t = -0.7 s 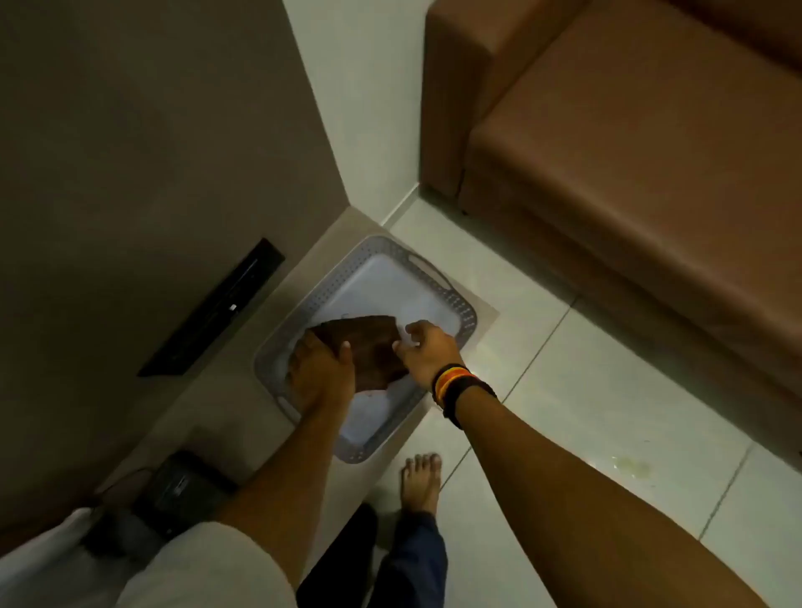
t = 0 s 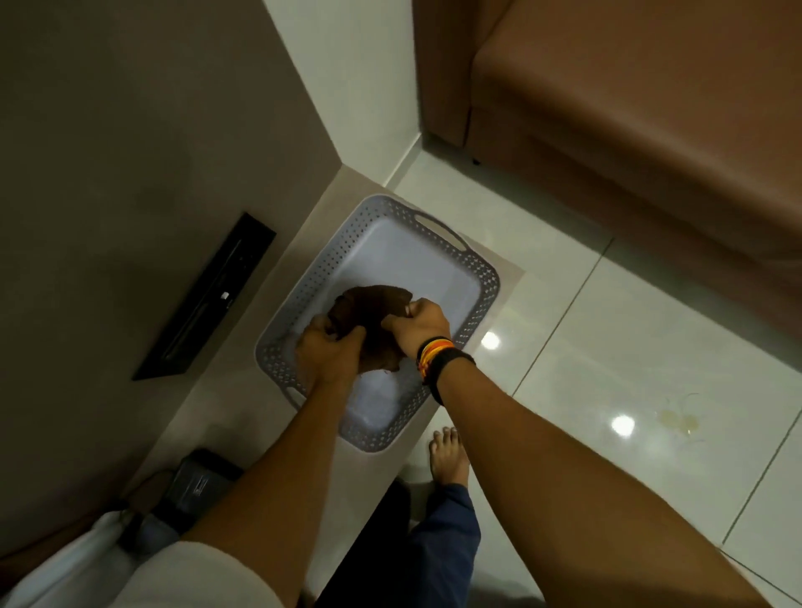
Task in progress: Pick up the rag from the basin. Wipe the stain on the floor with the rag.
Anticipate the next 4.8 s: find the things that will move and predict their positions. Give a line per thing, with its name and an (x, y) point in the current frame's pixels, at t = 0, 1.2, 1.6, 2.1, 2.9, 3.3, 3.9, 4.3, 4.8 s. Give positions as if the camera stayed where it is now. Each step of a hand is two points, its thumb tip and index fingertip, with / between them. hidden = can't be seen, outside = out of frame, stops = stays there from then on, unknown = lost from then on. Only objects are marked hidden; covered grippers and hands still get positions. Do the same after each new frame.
dark brown rag: (372, 323) (687, 480) (670, 456) (677, 470) (667, 386) (691, 411) (672, 397) (646, 430) (601, 422)
left hand: (360, 332)/(347, 331) (676, 465)/(652, 435) (615, 444)/(610, 366) (607, 440)/(608, 366) (608, 439)/(609, 364) (609, 439)/(608, 365) (604, 438)/(607, 365) (603, 436)/(592, 362) (575, 437)/(564, 369)
right hand: (387, 320)/(400, 320) (710, 497)/(726, 498) (688, 441)/(711, 467) (674, 453)/(706, 454) (662, 372)/(688, 360) (685, 393)/(717, 391) (668, 380)/(698, 377) (639, 413)/(666, 403) (593, 407)/(612, 391)

